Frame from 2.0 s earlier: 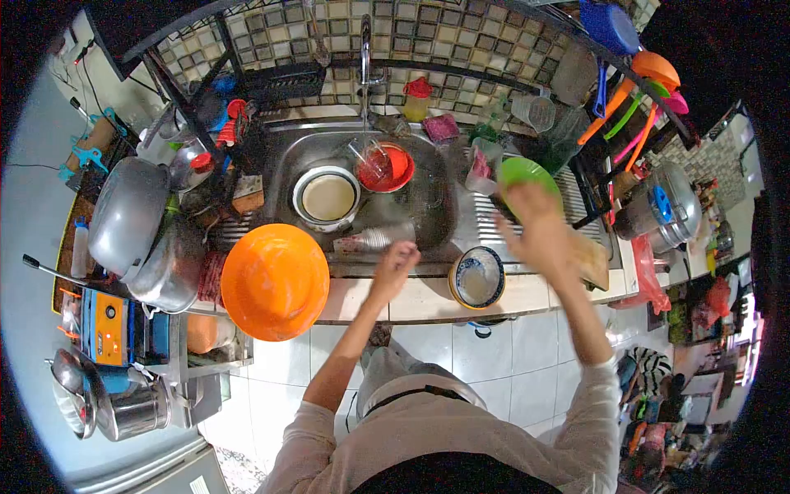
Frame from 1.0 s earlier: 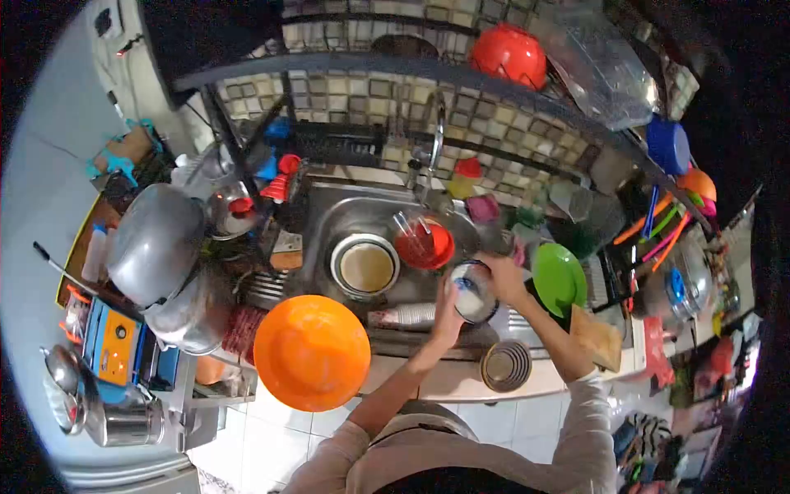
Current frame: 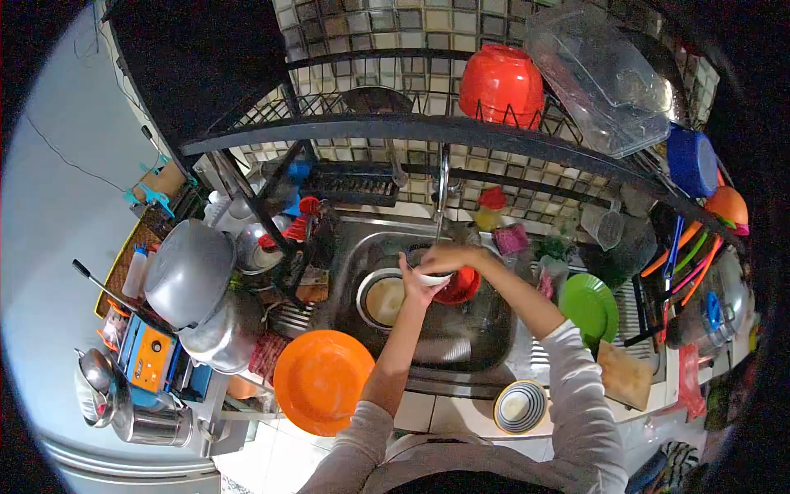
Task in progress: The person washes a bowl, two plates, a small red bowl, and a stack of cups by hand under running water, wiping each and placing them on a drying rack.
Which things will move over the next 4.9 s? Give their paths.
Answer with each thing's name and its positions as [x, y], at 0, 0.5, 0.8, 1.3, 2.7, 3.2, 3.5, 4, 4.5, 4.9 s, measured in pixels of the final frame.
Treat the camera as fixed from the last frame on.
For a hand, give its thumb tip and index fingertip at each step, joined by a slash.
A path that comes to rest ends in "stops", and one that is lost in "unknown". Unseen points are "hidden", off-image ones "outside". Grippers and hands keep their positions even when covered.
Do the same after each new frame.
white bowl with blue pattern inside: [430, 269] [438, 269] [429, 264] [427, 266] [430, 270] [423, 271] [431, 272] [443, 283] [452, 282] [421, 267]
left hand: [402, 254]/[428, 251] [413, 252]/[422, 251] [410, 252]/[425, 245] [405, 257]/[414, 256] [409, 259]/[428, 247] [408, 261]/[427, 252] [407, 261]/[425, 256] [426, 260]/[438, 259] [440, 250]/[458, 254] [441, 268]/[454, 279]
right hand: [418, 274]/[428, 271] [449, 237]/[443, 245] [436, 247]/[442, 238] [431, 251]/[443, 245] [425, 254]/[427, 251] [420, 282]/[420, 276] [441, 268]/[436, 262] [457, 290]/[466, 251] [449, 318]/[452, 265] [432, 312]/[399, 272]

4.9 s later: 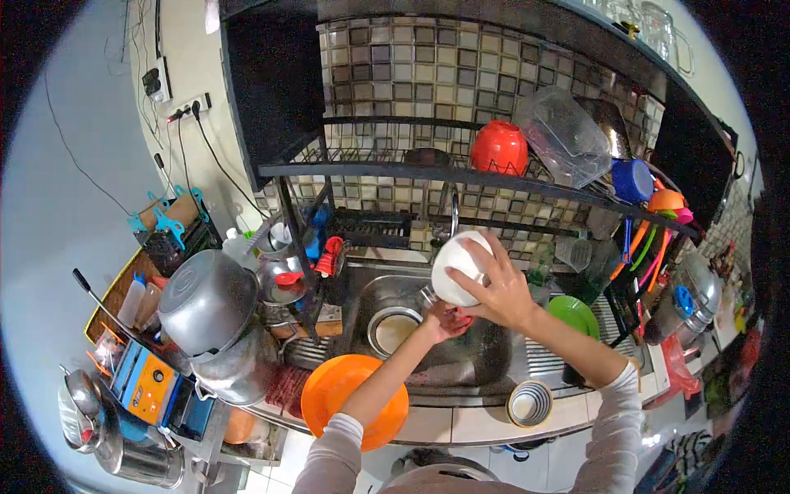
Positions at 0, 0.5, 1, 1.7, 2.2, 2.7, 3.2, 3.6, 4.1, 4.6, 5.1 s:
white bowl with blue pattern inside: [463, 268] [392, 80] [432, 130] [453, 147] stops
white bowl with striped inside: [528, 403] [528, 403] [528, 403] [528, 403] [528, 403] [531, 400] [528, 394] [498, 321] [447, 300] [439, 295] [440, 291]
left hand: [453, 291]/[464, 299] [423, 327]/[427, 333] [426, 332]/[431, 334] [434, 330]/[437, 333] [450, 355]/[449, 342] [526, 383]/[518, 382] [524, 371]/[512, 380] [478, 305]/[501, 314] [425, 288]/[444, 280] [419, 287]/[436, 279] [423, 291]/[438, 285]
right hand: [468, 304]/[452, 269] [405, 122]/[398, 44] [433, 145]/[419, 103] [420, 135]/[423, 103] [512, 419]/[521, 402] [515, 417]/[520, 414] [528, 405]/[534, 402] [505, 333]/[505, 327] [445, 278]/[442, 290] [430, 274]/[431, 274] [446, 284]/[442, 284]

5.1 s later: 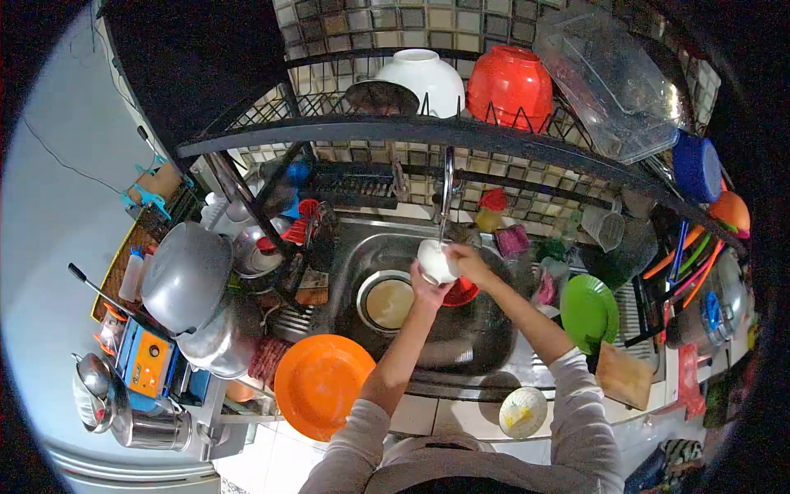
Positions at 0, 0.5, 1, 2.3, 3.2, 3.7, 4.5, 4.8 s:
white bowl with striped inside: [437, 262] [446, 259] [438, 249] [434, 262] [461, 272] [348, 250] [324, 68] [323, 75]
left hand: [416, 261]/[435, 253] [422, 261]/[434, 247] [413, 247]/[433, 239] [418, 254]/[438, 247] [435, 245]/[448, 250] [456, 318]/[455, 314] [452, 337]/[449, 334] [454, 337]/[451, 333]
right hand: [442, 256]/[439, 254] [461, 244]/[453, 247] [461, 234]/[453, 244] [443, 261]/[439, 262] [462, 301]/[470, 245] [394, 284]/[302, 269] [290, 82]/[316, 25] [278, 84]/[328, 47]

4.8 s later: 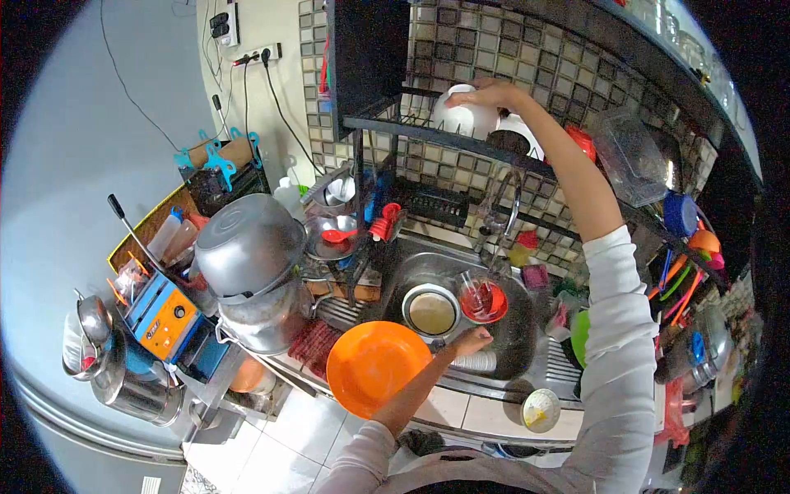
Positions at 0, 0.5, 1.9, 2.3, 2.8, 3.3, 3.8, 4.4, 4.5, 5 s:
white bowl with striped inside: [465, 112] [522, 119] [521, 131] stops
white bowl with yellow print inside: [539, 410] [539, 410] [543, 406] [512, 316] [484, 277] [478, 278] [475, 287] [482, 284] [484, 275] [486, 273]
left hand: [492, 339]/[487, 338] [498, 339]/[494, 338] [522, 349]/[519, 350] [496, 294]/[509, 301] [465, 265]/[485, 265] [466, 270]/[483, 270] [451, 273]/[461, 271] [463, 270]/[470, 271] [467, 267]/[477, 265] [475, 272]/[489, 273]
right hand: [448, 108]/[463, 92] [506, 96]/[511, 105] [523, 422]/[528, 413] [514, 330]/[518, 320] [482, 246]/[483, 249] [478, 272]/[479, 272] [497, 261]/[493, 263] [491, 260]/[487, 267] [504, 258]/[492, 266] [508, 260]/[499, 270]

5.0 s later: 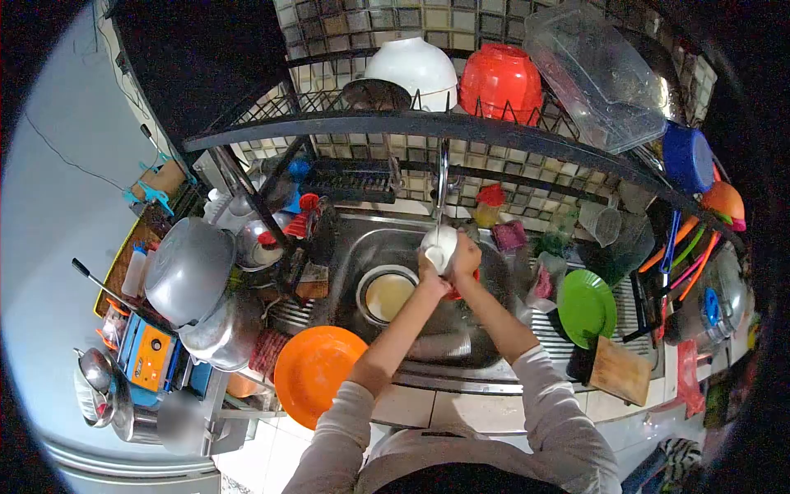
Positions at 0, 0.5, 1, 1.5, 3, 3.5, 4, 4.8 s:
white bowl with yellow print inside: [439, 248] [432, 263] [429, 265] [435, 262] [428, 264] [441, 273] [454, 259] outside
left hand: [424, 249]/[444, 246] [407, 251]/[432, 241] [402, 247]/[429, 239] [409, 247]/[431, 240] [410, 253]/[418, 252] [420, 251]/[435, 252] [430, 284]/[435, 283] [456, 307]/[459, 306]
right hand: [461, 230]/[454, 242] [424, 237]/[422, 239] [420, 245]/[421, 238] [445, 254]/[447, 252] [426, 239]/[426, 235] [451, 261]/[449, 247] [470, 287]/[457, 239] outside

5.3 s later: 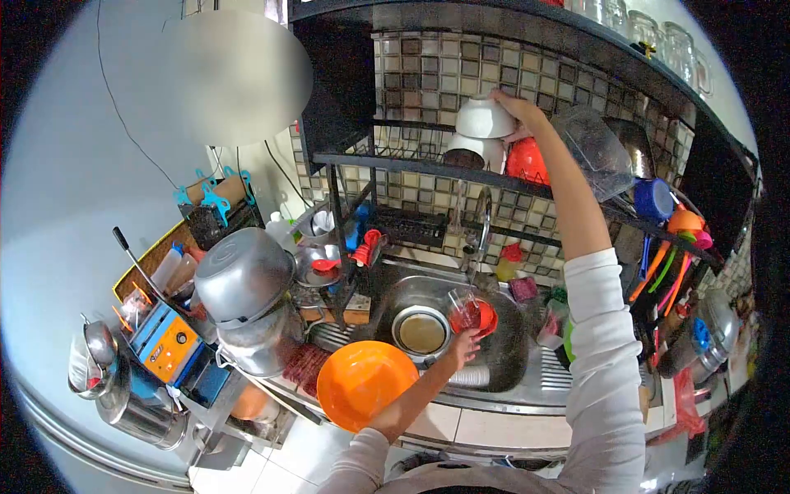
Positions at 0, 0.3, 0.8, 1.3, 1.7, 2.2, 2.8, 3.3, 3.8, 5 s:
white bowl with yellow print inside: [485, 119] [475, 128] stops
orange plate: [368, 387] [368, 387] [368, 387] [368, 387] [374, 378] [452, 316] [446, 302] [435, 299] [434, 288] [468, 309]
yellow plate: hidden hidden hidden hidden hidden [466, 361] [485, 364] [481, 361] [418, 368] [391, 387]
left hand: [478, 329]/[478, 332] [475, 330]/[474, 334] [475, 346]/[475, 341] [357, 351]/[346, 340] [336, 373]/[323, 363] [423, 318]/[417, 304] [420, 306]/[418, 301] [406, 309]/[403, 297] [408, 291]/[404, 282] [447, 310]/[447, 301]
right hand: [490, 86]/[493, 100] [478, 102]/[490, 117] [480, 101]/[498, 90] [439, 361]/[441, 363] [415, 365]/[418, 369] [490, 298]/[484, 304] [486, 350]/[482, 335] [491, 335]/[490, 330] [446, 346]/[444, 345] [454, 282]/[452, 284]

